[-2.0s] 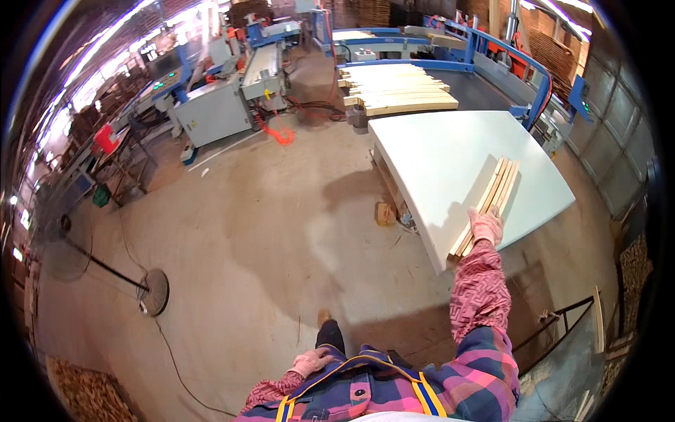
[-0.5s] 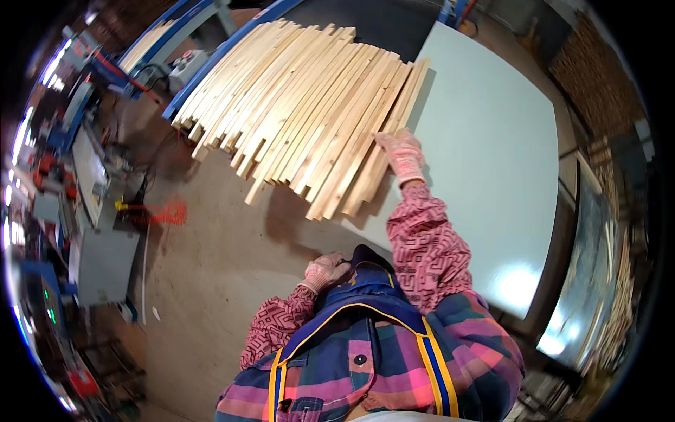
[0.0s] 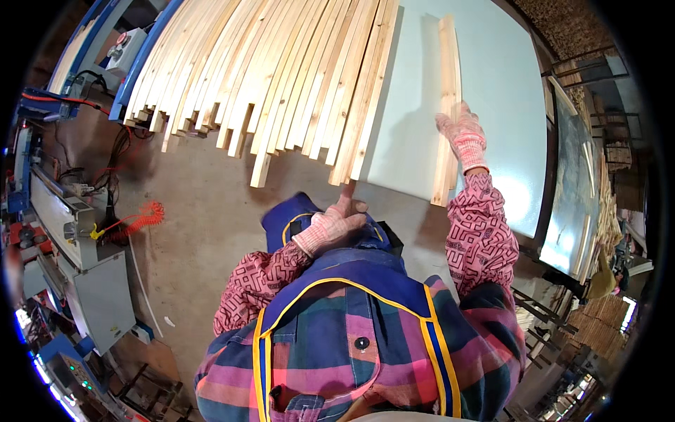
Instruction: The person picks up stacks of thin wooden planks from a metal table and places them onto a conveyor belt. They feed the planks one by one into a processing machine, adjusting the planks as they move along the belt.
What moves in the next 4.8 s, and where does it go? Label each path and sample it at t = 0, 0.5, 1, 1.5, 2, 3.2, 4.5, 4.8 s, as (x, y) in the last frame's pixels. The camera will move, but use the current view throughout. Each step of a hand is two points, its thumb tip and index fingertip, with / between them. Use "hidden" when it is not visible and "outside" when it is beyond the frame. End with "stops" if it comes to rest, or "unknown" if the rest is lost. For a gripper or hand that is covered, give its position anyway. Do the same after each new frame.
small bundle of thin wooden planks: (450, 111) (445, 92) (445, 92) (445, 92) hidden hidden hidden hidden
pale wooden plank: (371, 90) (371, 90) (368, 84) (410, 82) (442, 86) hidden hidden hidden
left hand: (361, 217)/(353, 183) (348, 200)/(339, 183) (358, 200)/(343, 178) (345, 214)/(332, 193) (183, 87)/(174, 75) (231, 275)/(230, 277) (217, 369)/(220, 367) (185, 385)/(187, 384)
right hand: (442, 113)/(466, 104) (363, 98)/(372, 99) (348, 105)/(370, 89) (384, 118)/(389, 96) (439, 128)/(450, 105) (261, 101)/(273, 60) (159, 353)/(158, 353) (154, 355)/(155, 355)

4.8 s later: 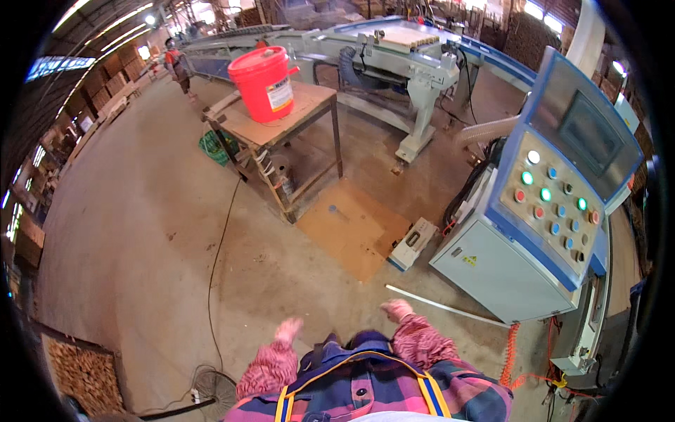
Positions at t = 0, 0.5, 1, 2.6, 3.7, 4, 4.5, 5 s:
wide batch of thin wooden planks: (406, 37) (406, 37) (406, 37) (391, 47) (403, 58) (404, 59) (393, 52) (396, 48)
left hand: (303, 327)/(301, 322) (305, 250)/(301, 253) (350, 137)/(348, 139) (369, 50)/(376, 44) (378, 53)/(382, 48) (379, 51)/(383, 47) (370, 42)/(371, 40) (382, 55)/(384, 49)
right hand: (386, 311)/(385, 309) (401, 235)/(403, 238) (389, 128)/(392, 130) (405, 59)/(410, 51) (400, 65)/(400, 59) (407, 63)/(404, 56) (403, 63)/(402, 58) (410, 63)/(409, 57)

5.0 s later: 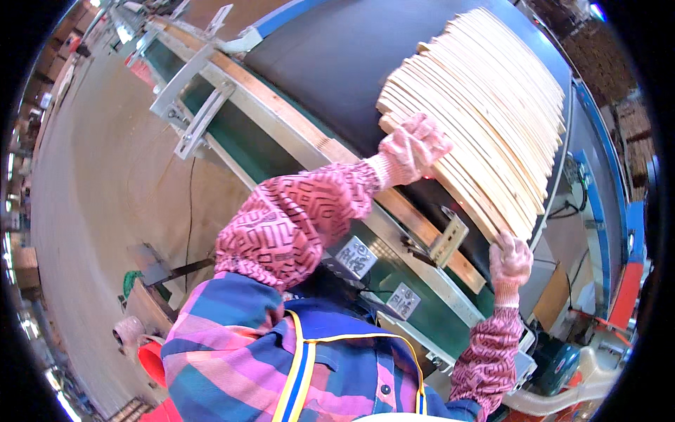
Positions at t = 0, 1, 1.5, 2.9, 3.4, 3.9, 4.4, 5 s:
wide batch of thin wooden planks: (480, 121) (482, 109) (466, 105) (472, 120) (483, 98) stops
left hand: (432, 174)/(450, 146) (441, 148)/(452, 124) (424, 141)/(423, 126) (414, 165)/(432, 132) (242, 199)/(244, 174) (149, 205)/(147, 196) (143, 158)/(147, 152) (120, 143)/(123, 141)
right hand: (492, 247)/(503, 229) (463, 285)/(476, 259) (499, 284)/(508, 273) (552, 349)/(563, 340) (387, 208)/(384, 187) (216, 42)/(217, 35) (170, 29)/(175, 28) (173, 26)/(185, 29)

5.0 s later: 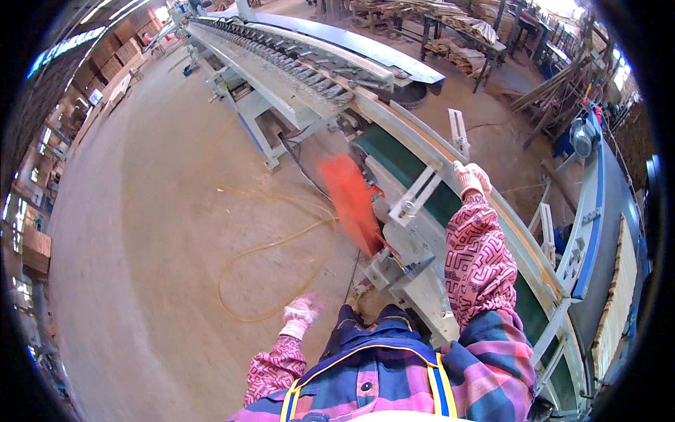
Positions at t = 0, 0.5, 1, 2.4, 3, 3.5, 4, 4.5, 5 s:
left hand: (323, 306)/(315, 294) (357, 289)/(354, 278) (311, 273)/(304, 262) (464, 179)/(471, 174) (459, 181)/(465, 175) (472, 185)/(478, 176) (463, 182)/(483, 171) (456, 179)/(468, 179) (461, 197)/(461, 184)
right hand: (455, 161)/(466, 173) (433, 129)/(432, 126) (468, 181)/(471, 180) (469, 180)/(472, 177) (462, 171)/(468, 171) (469, 194)/(474, 184) (468, 194)/(480, 178) (469, 201)/(471, 186) (463, 209)/(473, 193)

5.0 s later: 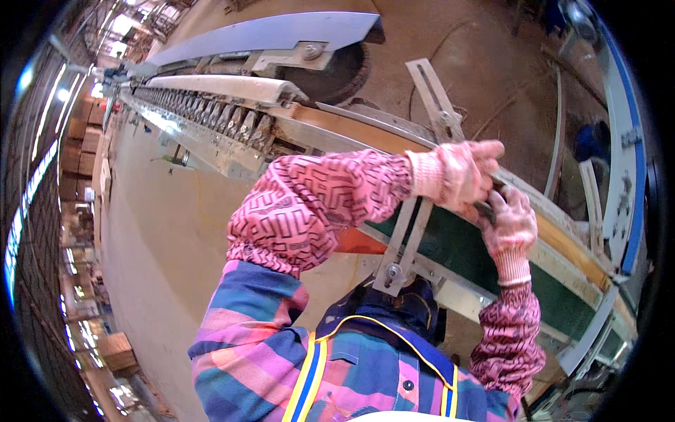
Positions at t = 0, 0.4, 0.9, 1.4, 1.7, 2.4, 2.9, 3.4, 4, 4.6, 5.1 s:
left hand: (473, 219)/(470, 195) (479, 219)/(474, 195) (413, 227)/(416, 186) (411, 285)/(427, 278) (390, 276)/(400, 257) (512, 347)/(529, 340) (523, 349)/(540, 341) (575, 356)/(586, 347) (596, 330)/(601, 320) (596, 321)/(598, 309) (607, 333)/(610, 319)
right hand: (481, 218)/(491, 193) (493, 213)/(496, 196) (466, 212)/(479, 188) (426, 244)/(447, 225) (561, 336)/(571, 328) (601, 308)/(600, 298) (595, 311)/(603, 299) unknown

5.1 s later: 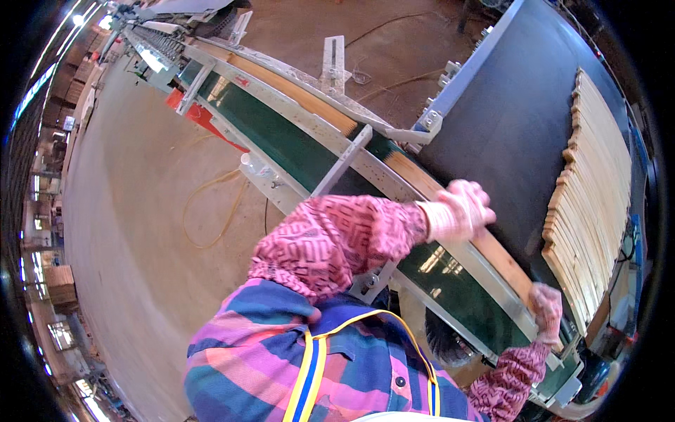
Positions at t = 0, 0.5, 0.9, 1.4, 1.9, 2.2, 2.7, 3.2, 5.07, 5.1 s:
finger-jointed wooden plank: (472, 230) (467, 228) (480, 247) (495, 272) (495, 272) (495, 272) (495, 272) (495, 272) hidden hidden
finger-jointed wooden plank: (301, 97) (301, 97) (301, 97) (333, 94) (318, 97) (319, 84) (368, 116) (501, 187) (253, 16) (253, 16)
finger-jointed wooden plank: hidden hidden hidden hidden (179, 51) (179, 51) (179, 51) (196, 48) (177, 29) (177, 28)
left hand: (476, 238)/(478, 220) (361, 176)/(370, 162) (289, 171)/(291, 156) (234, 200)/(235, 190) (314, 108)/(318, 92) (349, 111)/(362, 92) (388, 185)/(410, 145) (238, 66)/(229, 56) (244, 34)/(238, 30) (244, 34)/(238, 31)
right hand: (532, 296)/(530, 290) (488, 217)/(488, 204) (364, 124)/(364, 113) (388, 140)/(421, 145) (386, 103)/(395, 114) (400, 114)/(412, 117) (507, 264)/(513, 252) (543, 336)/(546, 318) (252, 37)/(249, 35) (250, 36)/(248, 35)

